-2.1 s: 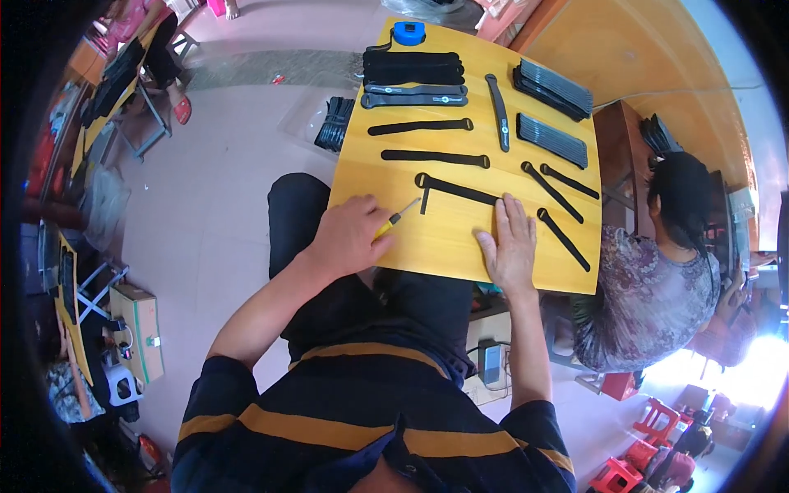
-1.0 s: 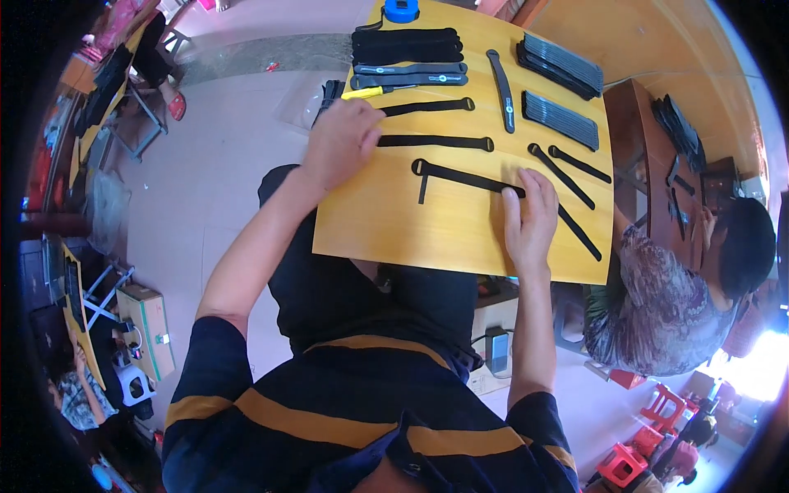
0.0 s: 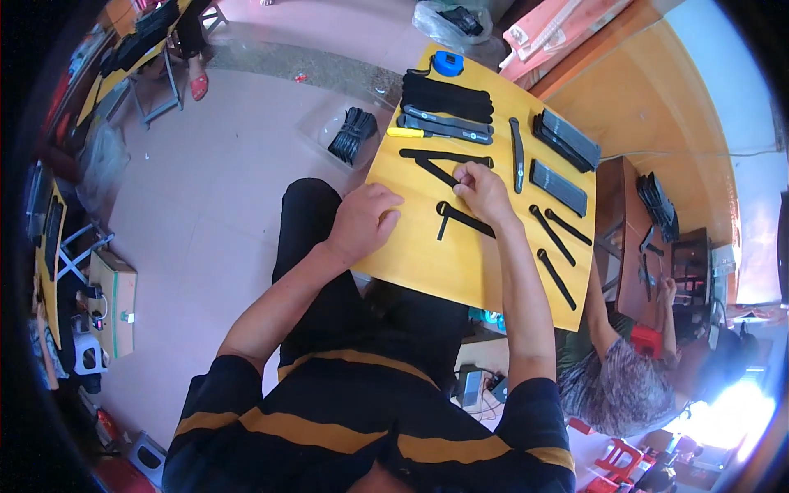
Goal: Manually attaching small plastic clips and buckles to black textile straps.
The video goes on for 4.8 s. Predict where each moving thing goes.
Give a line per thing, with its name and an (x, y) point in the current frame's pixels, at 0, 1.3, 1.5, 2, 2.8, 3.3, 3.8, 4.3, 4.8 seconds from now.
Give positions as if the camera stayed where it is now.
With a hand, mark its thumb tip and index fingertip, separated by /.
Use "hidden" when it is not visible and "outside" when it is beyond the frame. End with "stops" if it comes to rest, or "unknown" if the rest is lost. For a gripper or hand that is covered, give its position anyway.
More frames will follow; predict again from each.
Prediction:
black buckle strap with glossy grey logo side: (472, 222) (513, 197) (582, 214) (550, 231) (509, 241) (487, 253) (475, 242) (476, 219) (473, 223)
black textile strap with buckle: (444, 176) (452, 231) (442, 239) (424, 256) stops
left hand: (394, 212)/(397, 203) (438, 202)/(441, 186) (406, 215)/(408, 210) (399, 235)/(397, 227) (457, 207)/(453, 200) (452, 221)/(453, 226) (439, 217)/(438, 216) (435, 198)/(428, 200) (433, 199)/(423, 200)
right hand: (458, 189)/(461, 180) (517, 191)/(524, 187) (589, 213)/(589, 214) (562, 237)/(561, 233) (521, 249)/(523, 242) (521, 263)/(520, 256) (512, 258)/(513, 256) (516, 238)/(515, 238) (517, 238)/(514, 237)

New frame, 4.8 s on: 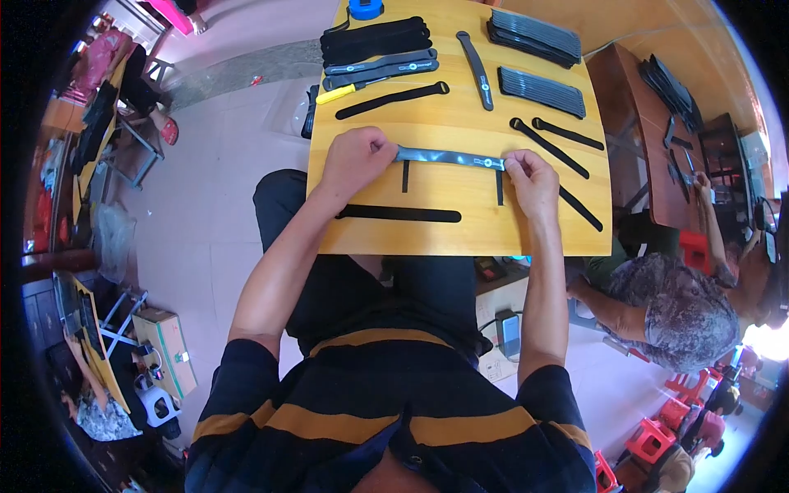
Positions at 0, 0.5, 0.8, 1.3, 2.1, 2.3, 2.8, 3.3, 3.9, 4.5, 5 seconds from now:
right hand: (508, 160)/(506, 160) (511, 160)/(509, 160) (511, 159)/(510, 160) (512, 158)/(510, 160) (510, 157)/(509, 162) (510, 158)/(510, 161) (510, 157)/(512, 162) (510, 163)/(518, 164) (438, 116)/(442, 86) (484, 121)/(481, 93) (500, 125)/(500, 100)

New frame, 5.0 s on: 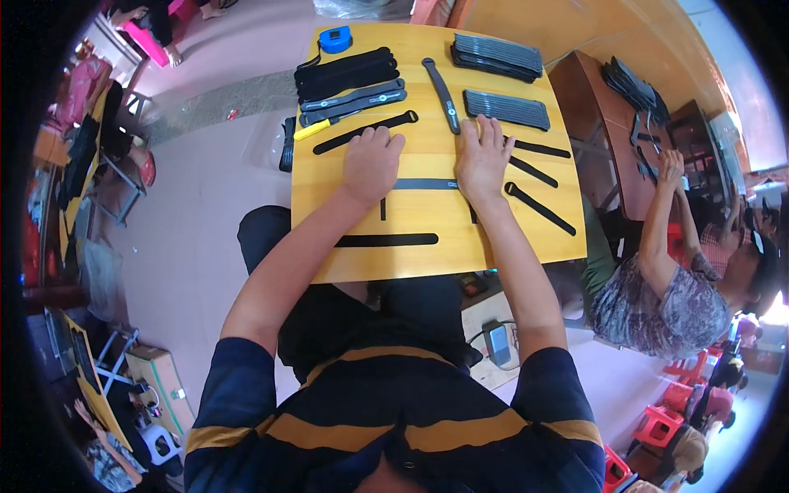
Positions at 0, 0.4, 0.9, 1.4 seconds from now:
left hand: (395, 152)/(395, 147) (450, 154)/(449, 144) (405, 152)/(403, 143) (391, 160)/(391, 148)

